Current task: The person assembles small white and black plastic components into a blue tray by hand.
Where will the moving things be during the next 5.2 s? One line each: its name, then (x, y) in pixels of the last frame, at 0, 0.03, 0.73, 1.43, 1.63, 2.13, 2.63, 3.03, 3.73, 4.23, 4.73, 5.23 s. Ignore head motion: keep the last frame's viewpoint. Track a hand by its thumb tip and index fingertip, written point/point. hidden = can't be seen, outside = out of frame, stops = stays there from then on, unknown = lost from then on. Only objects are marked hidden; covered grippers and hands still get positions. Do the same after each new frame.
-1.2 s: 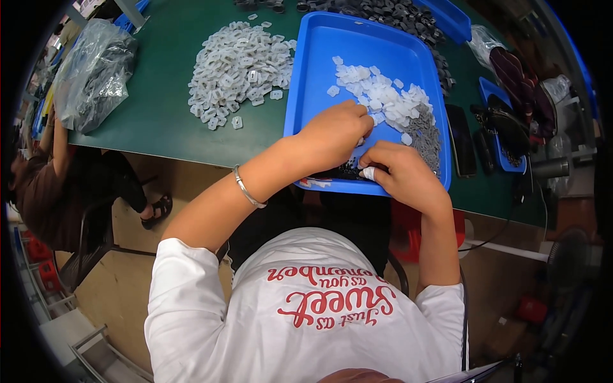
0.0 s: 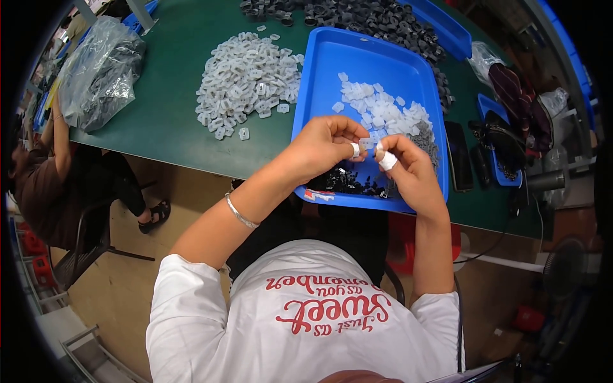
left hand: (359, 147)/(365, 138) (359, 148)/(366, 139) (359, 142)/(367, 133) (356, 140)/(364, 127) (361, 144)/(367, 131) (367, 142)/(368, 137) (366, 146)/(370, 140) (367, 149)/(374, 138) (358, 144)/(364, 134) (358, 139)/(361, 130) stops
right hand: (376, 159)/(373, 157) (378, 154)/(375, 151) (375, 141)/(375, 138) (376, 143)/(376, 138) (373, 144)/(372, 141) (392, 170)/(389, 163) (394, 170)/(390, 165) (393, 178)/(389, 172) (381, 165)/(375, 159) (379, 147)/(380, 140) (376, 139)/(377, 132) (373, 140)/(375, 128)

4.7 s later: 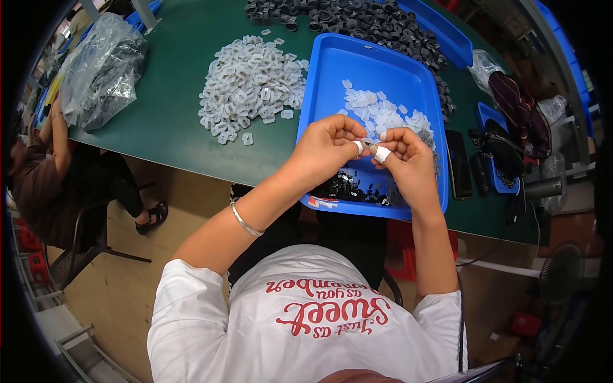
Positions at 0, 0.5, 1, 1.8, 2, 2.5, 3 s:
left hand: (362, 145)/(363, 134) (358, 147)/(362, 135) (356, 144)/(362, 131) (358, 146)/(363, 135) (368, 146)/(370, 136) (235, 66)/(243, 51) (344, 121)/(346, 115)
right hand: (379, 148)/(380, 140) (376, 149)/(378, 136) (378, 150)/(377, 142) (373, 150)/(372, 142) (374, 148)/(374, 139) (356, 182)/(357, 173) (364, 180)/(366, 175)

